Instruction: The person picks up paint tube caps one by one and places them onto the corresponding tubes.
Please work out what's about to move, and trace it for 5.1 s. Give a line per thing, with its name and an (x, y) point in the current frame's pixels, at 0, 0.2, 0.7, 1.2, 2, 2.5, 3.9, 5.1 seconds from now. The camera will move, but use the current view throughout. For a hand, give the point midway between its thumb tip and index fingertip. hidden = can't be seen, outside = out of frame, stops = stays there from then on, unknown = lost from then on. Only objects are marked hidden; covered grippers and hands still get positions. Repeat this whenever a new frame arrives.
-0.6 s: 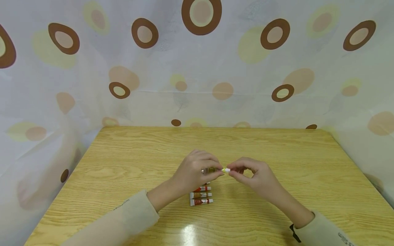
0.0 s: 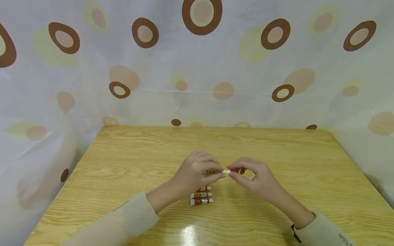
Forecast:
yellow paint tube: (213, 172) (213, 171) (213, 174) (212, 176) (212, 179) (212, 179) (208, 196) (203, 209)
small white tube cap: (228, 172) (228, 172) (229, 175) (227, 177) (226, 179) (228, 178) (219, 194) (213, 207)
left hand: (226, 172) (225, 172) (227, 175) (225, 177) (225, 179) (224, 179) (216, 194) (211, 206)
right hand: (232, 170) (233, 170) (234, 174) (233, 175) (230, 177) (232, 176) (243, 166) (256, 158)

